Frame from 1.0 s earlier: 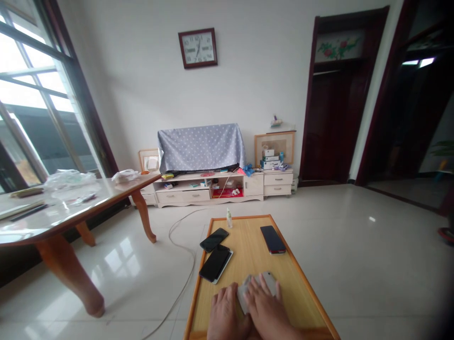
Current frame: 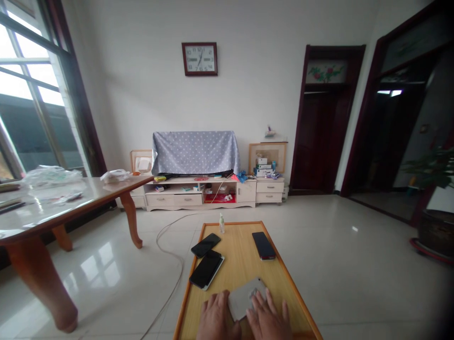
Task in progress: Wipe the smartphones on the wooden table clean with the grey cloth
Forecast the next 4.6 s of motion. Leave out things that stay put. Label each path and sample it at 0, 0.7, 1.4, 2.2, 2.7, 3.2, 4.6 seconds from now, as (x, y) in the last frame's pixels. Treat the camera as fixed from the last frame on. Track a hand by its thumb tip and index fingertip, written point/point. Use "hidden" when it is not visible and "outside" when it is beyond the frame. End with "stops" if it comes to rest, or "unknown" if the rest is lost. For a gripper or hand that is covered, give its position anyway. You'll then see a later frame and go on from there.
small grey cloth: (253, 296) (250, 293) (248, 287) (250, 277) stops
right hand: (247, 311)/(249, 299) (246, 308)/(246, 296) (244, 298)/(243, 290) (245, 285)/(244, 280) (247, 286)/(245, 277) (251, 288)/(251, 278) (249, 284)/(247, 277)

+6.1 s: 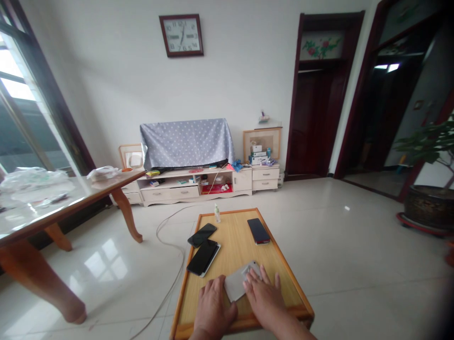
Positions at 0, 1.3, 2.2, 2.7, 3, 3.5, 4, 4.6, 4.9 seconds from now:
small grey cloth: (248, 272) (245, 266) (240, 264) (246, 259) (229, 283) (232, 282) (243, 277) (253, 274) (246, 281)
right hand: (246, 284)/(244, 276) (240, 276)/(239, 271) (238, 271)/(235, 266) (245, 265)/(244, 259) (234, 287)/(229, 278) (235, 289)/(231, 280) (242, 288)/(239, 281) (250, 285)/(249, 279) (246, 291)/(243, 286)

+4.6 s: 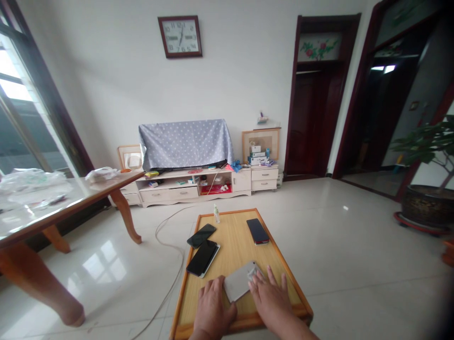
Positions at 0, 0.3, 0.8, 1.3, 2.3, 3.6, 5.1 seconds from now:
small grey cloth: (252, 274) (245, 281) (245, 273) (239, 274) (229, 277) (241, 265) (235, 284)
right hand: (249, 285)/(248, 279) (245, 291)/(242, 286) (242, 283)/(241, 280) (238, 279)/(237, 276) (230, 284)/(225, 280) (242, 272)/(240, 264) (238, 293)/(237, 281)

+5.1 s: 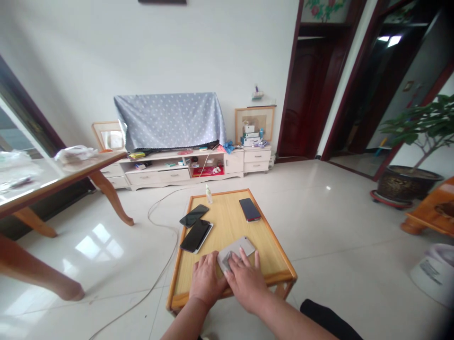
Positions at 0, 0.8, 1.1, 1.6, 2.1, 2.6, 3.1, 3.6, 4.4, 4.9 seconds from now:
small grey cloth: (228, 259) (231, 244) (238, 241) (244, 250) (246, 249) (233, 250) (236, 241) (235, 261) (254, 248) (256, 245)
left hand: (223, 274)/(219, 256) (223, 273)/(218, 254) (224, 274)/(219, 253) (224, 274)/(220, 256) (224, 275)/(220, 256) (223, 275)/(218, 256) (222, 278)/(217, 255) (225, 276)/(220, 257) (229, 270)/(227, 256) (230, 269)/(228, 255)
right hand: (230, 267)/(229, 256) (229, 251)/(229, 244) (235, 248)/(234, 241) (242, 261)/(239, 255) (243, 261)/(240, 257) (231, 261)/(227, 257) (238, 249)/(235, 242) (241, 273)/(233, 262) (258, 252)/(255, 253) (261, 246)/(258, 246)

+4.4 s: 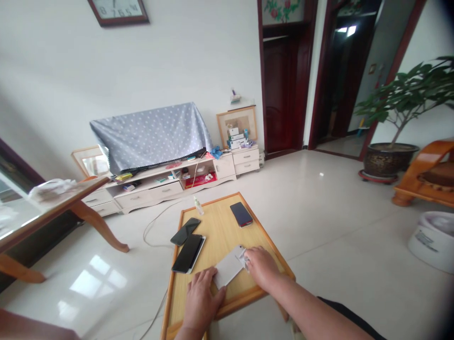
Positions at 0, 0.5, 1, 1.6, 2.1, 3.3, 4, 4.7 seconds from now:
small grey cloth: (245, 259) (248, 254) (241, 250) (237, 249) (234, 254) (230, 256) (217, 270) (222, 286)
left hand: (221, 289)/(218, 273) (222, 287)/(220, 271) (218, 275)/(220, 268) (211, 264)/(214, 270) (213, 266)/(214, 275) (207, 270)/(210, 275) (219, 272)/(222, 268) (218, 302)/(220, 288)
right hand: (250, 262)/(247, 264) (253, 255)/(250, 255) (246, 251)/(240, 244) (241, 248)/(235, 245) (239, 255)/(234, 257) (236, 256)/(231, 259) (221, 270)/(219, 272) (223, 282)/(223, 274)

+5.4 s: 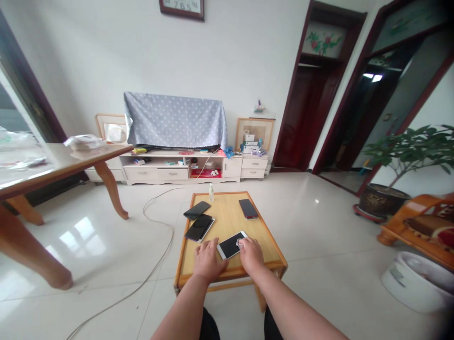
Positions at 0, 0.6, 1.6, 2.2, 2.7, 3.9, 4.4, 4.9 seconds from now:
small grey cloth: (240, 243) (231, 239) (226, 233) (218, 243) (219, 246) (228, 244) (234, 238) (241, 233)
right hand: (243, 246)/(238, 244) (230, 245)/(230, 239) (228, 240)/(227, 234) (222, 243)/(219, 237) (221, 254)/(217, 247) (227, 254)/(224, 246) (239, 247)/(236, 240) (231, 244)/(234, 238)

